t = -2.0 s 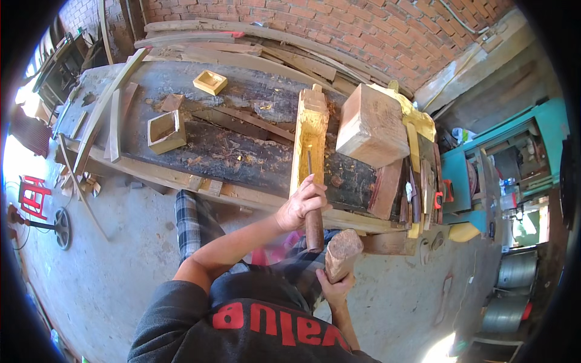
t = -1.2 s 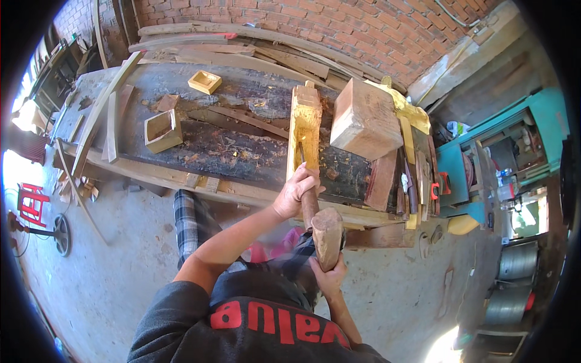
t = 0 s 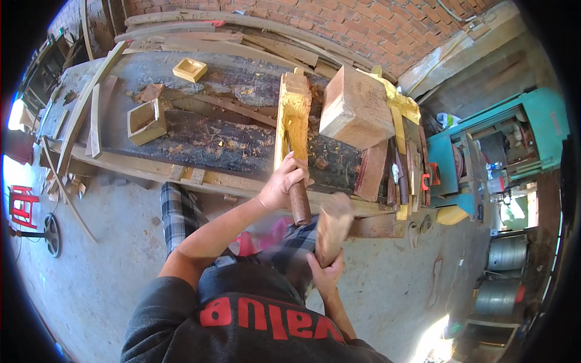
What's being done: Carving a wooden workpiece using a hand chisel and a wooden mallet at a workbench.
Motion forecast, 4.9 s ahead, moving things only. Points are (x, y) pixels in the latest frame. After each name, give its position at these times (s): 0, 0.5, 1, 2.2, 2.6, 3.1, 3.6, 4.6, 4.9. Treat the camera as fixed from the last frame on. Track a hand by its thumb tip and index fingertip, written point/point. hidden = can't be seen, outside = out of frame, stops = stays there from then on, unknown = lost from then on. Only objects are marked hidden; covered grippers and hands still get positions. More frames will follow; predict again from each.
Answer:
wooden-handled chisel: (296, 181) (293, 179) (298, 179) (310, 176) (306, 168) (318, 193) (314, 185) (319, 185) (319, 184)
wooden mallet: (330, 236) (310, 236) (332, 234) (349, 277) (329, 221) (359, 250) (361, 275) (366, 286) (365, 284)
left hand: (309, 187)/(306, 179) (308, 185)/(305, 178) (313, 183)/(308, 175) (325, 181)/(320, 173) (321, 180)/(317, 173) (329, 201)/(329, 190) (329, 191)/(322, 184) (335, 189)/(326, 183) (335, 190)/(326, 183)
right hand: (306, 254)/(325, 243) (299, 251)/(317, 238) (308, 248)/(326, 239) (313, 275)/(330, 265) (308, 250)/(333, 238) (322, 270)/(349, 257) (311, 274)/(332, 262) (319, 275)/(335, 265) (318, 265)/(341, 254)

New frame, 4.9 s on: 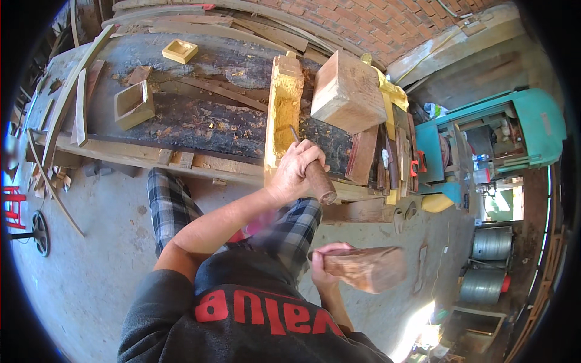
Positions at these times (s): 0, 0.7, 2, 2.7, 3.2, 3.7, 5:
wooden-handled chisel: (311, 167) (304, 169) (312, 177) (312, 179) (304, 182) (298, 170) (296, 179)
wooden mallet: (359, 267) (326, 220) (377, 290) (336, 243) (354, 272) (320, 226) (337, 221)
left hand: (328, 173)/(319, 165) (319, 176)/(313, 169) (328, 183)/(320, 174) (328, 185)/(321, 177) (319, 190)/(314, 183) (313, 185)/(313, 177) (315, 184)/(307, 177)
right hand: (311, 248)/(333, 237) (300, 240)/(323, 229) (322, 272)/(347, 258) (306, 251)/(328, 240) (303, 262)/(320, 249) (303, 248)/(322, 238) (313, 242)/(338, 228)

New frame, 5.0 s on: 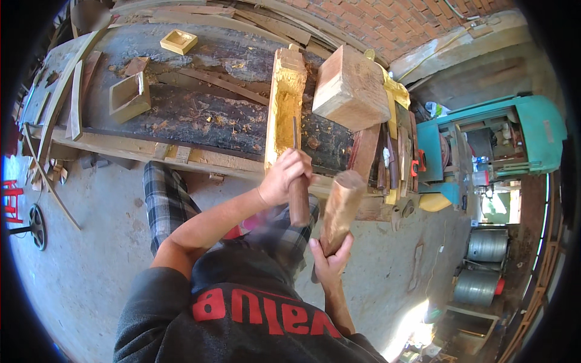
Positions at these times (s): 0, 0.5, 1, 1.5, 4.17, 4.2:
wooden-handled chisel: (297, 176) (312, 174) (301, 180) (301, 178) (301, 169) (301, 166)
wooden mallet: (338, 220) (372, 275) (344, 231) (337, 266) (339, 230) (346, 245)
left hand: (316, 182)/(308, 174) (330, 175)/(318, 169) (315, 184)/(309, 179) (314, 182)/(311, 176) (310, 173)/(311, 167) (310, 172)/(312, 166)
right hand: (312, 240)/(338, 227) (324, 258)/(340, 247) (313, 251)/(338, 239) (298, 256)/(317, 240) (300, 246)/(318, 236) (300, 248)/(319, 236)

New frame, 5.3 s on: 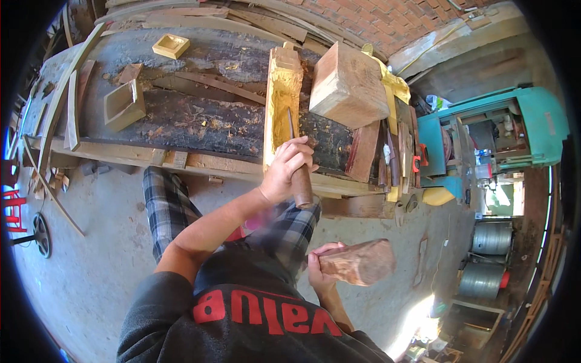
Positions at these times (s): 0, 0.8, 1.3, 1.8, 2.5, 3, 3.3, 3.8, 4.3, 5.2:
wooden-handled chisel: (298, 162) (298, 175) (274, 170) (268, 181) (293, 164) (310, 156) (299, 163) (297, 167) (307, 162) (313, 161)
wooden mallet: (354, 263) (407, 218) (344, 202) (296, 203) (353, 209) (360, 267) (362, 260) (345, 231) (345, 216) (411, 265)
left hand: (312, 170)/(308, 163) (312, 191)/(312, 184) (282, 182)/(287, 174) (268, 200)/(276, 195) (309, 174)/(304, 163) (326, 159)/(315, 151) (316, 170)/(306, 161) (317, 171)/(308, 163) (328, 157)/(317, 152) (328, 159)/(319, 154)
right hand: (309, 253)/(325, 245) (357, 241)/(379, 212) (312, 236)/(324, 229) (283, 229)/(293, 213) (317, 249)/(331, 239) (323, 247)/(333, 243) (308, 239)/(323, 233) (313, 240)/(323, 246) (321, 235)/(331, 237) (337, 248)/(352, 237)

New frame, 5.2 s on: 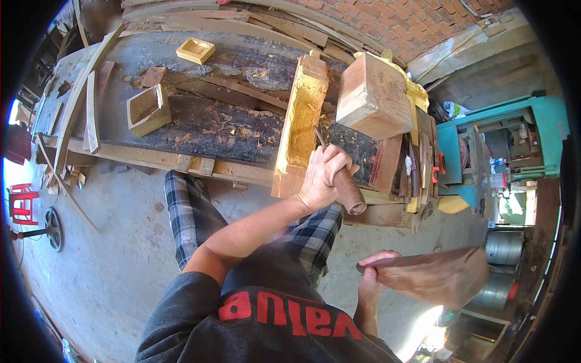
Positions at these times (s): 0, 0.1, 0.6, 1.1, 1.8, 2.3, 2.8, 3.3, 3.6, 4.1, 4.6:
wooden-handled chisel: (340, 173) (341, 172) (333, 168) (336, 180) (332, 178) (335, 181) (340, 168) (339, 180) (329, 171) (324, 190) (326, 188)
wooden mallet: (427, 275) (400, 247) (386, 229) (394, 225) (377, 258) (389, 241) (382, 227) (393, 292) (403, 266) (400, 261) (362, 252)
left hand: (353, 171)/(346, 167) (356, 169)/(347, 165) (351, 167)/(342, 163) (352, 179)/(346, 175) (347, 171)/(339, 169) (350, 180)/(343, 177) (356, 165)/(347, 162) (353, 177)/(347, 174) (346, 170)/(339, 166) (343, 187)/(331, 183) (344, 182)/(334, 181)
right hand: (359, 258)/(374, 247) (355, 254)/(370, 245) (343, 252)/(358, 247) (349, 254)/(367, 241) (334, 262)/(347, 254) (343, 260)/(360, 254) (344, 256)/(356, 251) (338, 274)/(356, 256) (341, 260)/(356, 256) (346, 267)/(361, 263) (326, 262)/(344, 252)

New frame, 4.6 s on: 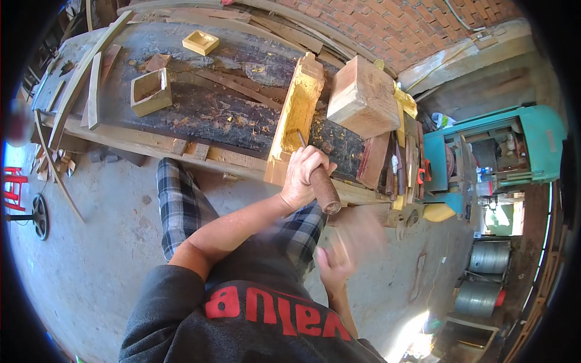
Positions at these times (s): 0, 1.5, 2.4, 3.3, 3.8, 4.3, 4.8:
wooden-handled chisel: (317, 173) (329, 125) (313, 176) (310, 179) (301, 175) (300, 169) (302, 182)
wooden mallet: (351, 240) (355, 212) (338, 231) (345, 224) (296, 248) (301, 221) (345, 223)
left hand: (334, 169)/(325, 167) (343, 127)/(336, 125) (336, 179)/(322, 173) (332, 181)/(321, 174) (319, 171)/(312, 171) (317, 178)/(311, 175) (317, 184)/(314, 178)
right hand: (315, 250)/(333, 241) (323, 235)/(335, 227) (319, 246)/(340, 236) (323, 248)/(335, 242) (302, 254)/(327, 238) (301, 244)/(322, 231) (317, 240)/(336, 229)

